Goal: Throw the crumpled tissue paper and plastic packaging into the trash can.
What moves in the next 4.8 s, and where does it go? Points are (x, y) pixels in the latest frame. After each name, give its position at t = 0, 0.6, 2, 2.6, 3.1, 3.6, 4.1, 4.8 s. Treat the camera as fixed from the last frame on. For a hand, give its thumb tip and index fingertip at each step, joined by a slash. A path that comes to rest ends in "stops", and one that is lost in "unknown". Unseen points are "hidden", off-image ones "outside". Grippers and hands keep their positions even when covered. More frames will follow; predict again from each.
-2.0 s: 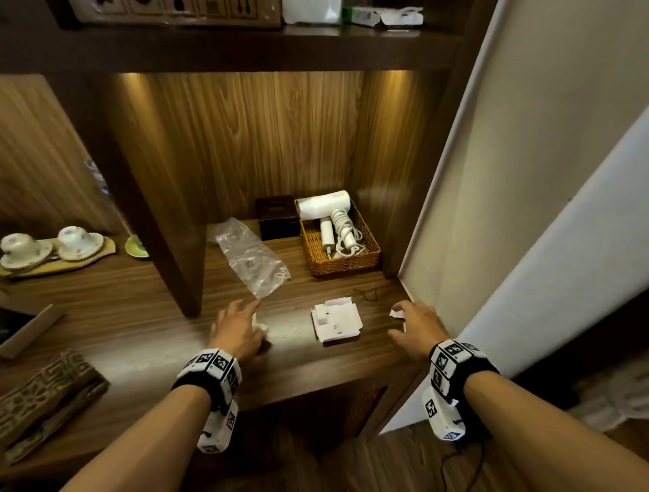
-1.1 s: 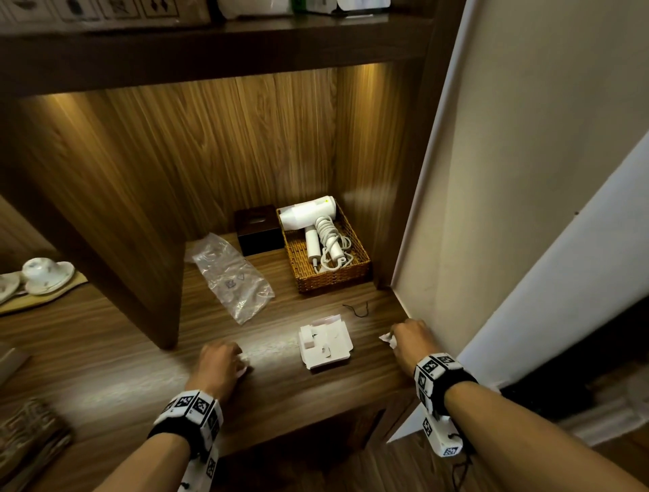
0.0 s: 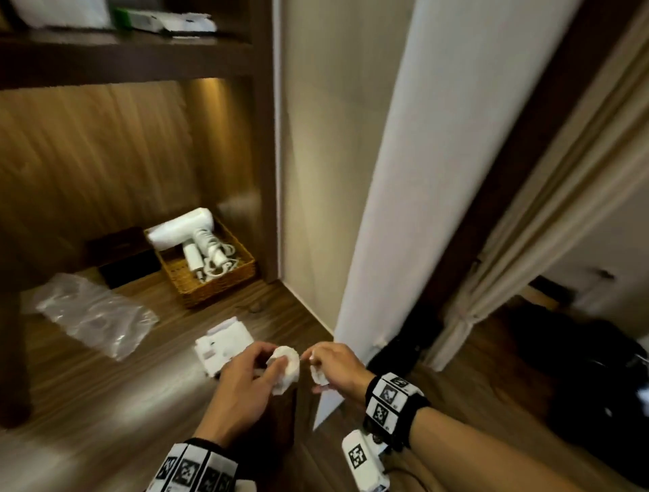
crumpled white tissue: (285, 367) (413, 370) (416, 343) (403, 358) hidden hidden hidden hidden
crumpled white tissue: (317, 371) (448, 377) hidden hidden hidden hidden hidden hidden
left hand: (284, 355)/(287, 355) (416, 363)/(417, 359) (416, 341)/(415, 338) (409, 332)/(413, 328) (430, 328)/(432, 323) (401, 298)/(401, 293) (174, 336)/(173, 318) (97, 337)/(69, 339)
right hand: (317, 360)/(302, 364) (442, 378)/(446, 377) (422, 345)/(412, 352) (405, 355)/(406, 357) (426, 350)/(423, 349) (381, 332)/(377, 339) (233, 345)/(240, 327) (225, 352)/(213, 326)

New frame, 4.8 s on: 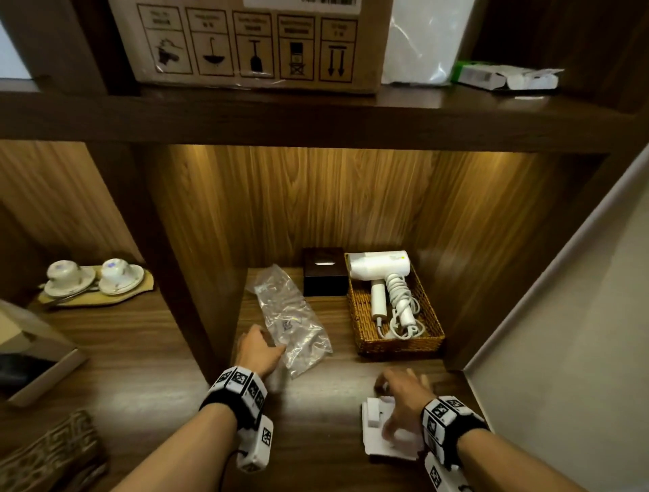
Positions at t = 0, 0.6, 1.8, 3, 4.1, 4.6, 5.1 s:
clear plastic bag: (290, 320) (291, 315) (309, 381) outside outside outside outside
white cardboard packaging insert: (386, 429) (417, 440) (407, 418) outside outside hidden hidden
left hand: (286, 347)/(267, 335) (305, 334)/(277, 339) (303, 393)/(313, 356) outside outside outside outside
right hand: (383, 436)/(378, 393) (411, 430)/(412, 416) (413, 387)/(418, 402) outside outside outside outside

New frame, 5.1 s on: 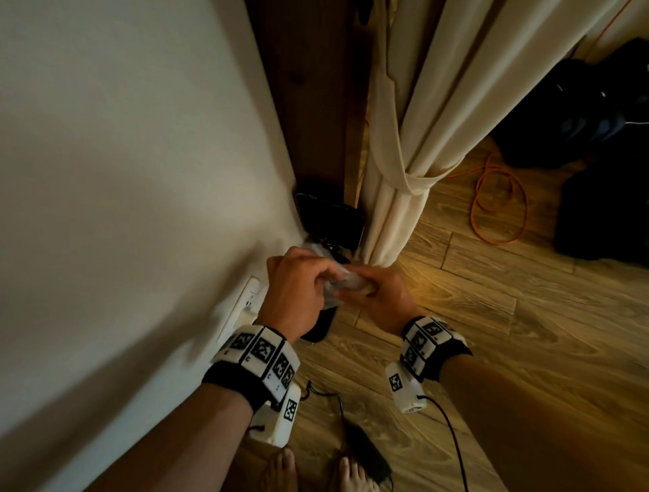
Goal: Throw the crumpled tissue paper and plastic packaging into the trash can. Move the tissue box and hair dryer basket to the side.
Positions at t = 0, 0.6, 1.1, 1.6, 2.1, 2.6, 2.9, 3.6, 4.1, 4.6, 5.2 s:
clear plastic bag: (335, 276) (316, 292) hidden hidden hidden hidden hidden hidden hidden hidden hidden
left hand: (323, 280)/(343, 280) (288, 263)/(291, 251) (267, 299)/(274, 274) unknown
right hand: (340, 291)/(337, 276) (318, 289)/(326, 300) (338, 304)/(336, 316) unknown

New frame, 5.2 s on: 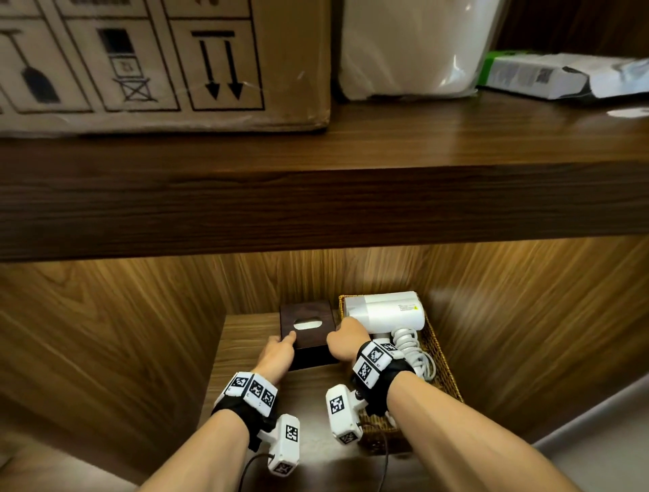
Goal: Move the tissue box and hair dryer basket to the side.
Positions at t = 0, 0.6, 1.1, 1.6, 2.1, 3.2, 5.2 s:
dark wooden tissue box: (308, 332) (311, 341) (305, 344) outside outside (71, 451) (68, 442)
wicker basket with hair dryers: (400, 351) (400, 351) (400, 351) (400, 351) (400, 351) (396, 367) outside
left hand: (293, 329)/(288, 341) (298, 331)/(295, 342) (280, 347)/(278, 351) outside outside (52, 437)/(60, 455) outside
right hand: (333, 337)/(337, 339) (342, 344)/(343, 351) (332, 335)/(338, 344) (333, 449)/(341, 454) (349, 453)/(365, 473) (389, 425)/(390, 432) outside

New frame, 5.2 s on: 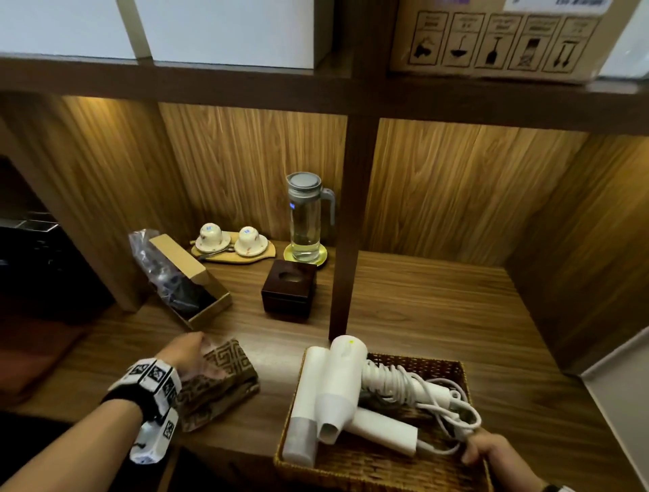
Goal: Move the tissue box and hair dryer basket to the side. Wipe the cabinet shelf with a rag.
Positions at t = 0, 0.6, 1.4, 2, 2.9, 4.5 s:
wicker basket with hair dryers: (380, 418) (322, 396) (240, 372) (239, 367) stops
brown patterned rag: (216, 383) (157, 346) (212, 298) (377, 337) (514, 302) (468, 259)
left hand: (227, 379)/(210, 355) (168, 351)/(165, 341) (212, 296)/(228, 280) (365, 331)/(381, 313) (417, 380)/(399, 332) (352, 349)/(359, 338)
right hand: (449, 478)/(443, 455) (395, 429)/(357, 399) (312, 370)/(304, 374) (424, 317)/(383, 328) (488, 320)/(491, 305) (442, 262)/(467, 267)

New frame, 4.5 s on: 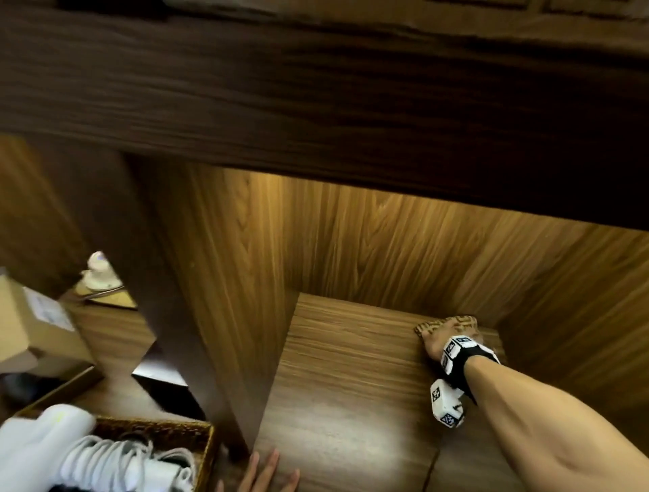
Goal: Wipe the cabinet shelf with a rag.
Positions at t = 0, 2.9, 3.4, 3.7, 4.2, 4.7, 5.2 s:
brown patterned rag: (448, 329) (304, 449) (451, 396) (465, 399) (487, 404) outside outside
right hand: (415, 321)/(448, 326) (272, 484)/(281, 423) (427, 388)/(448, 366) unknown

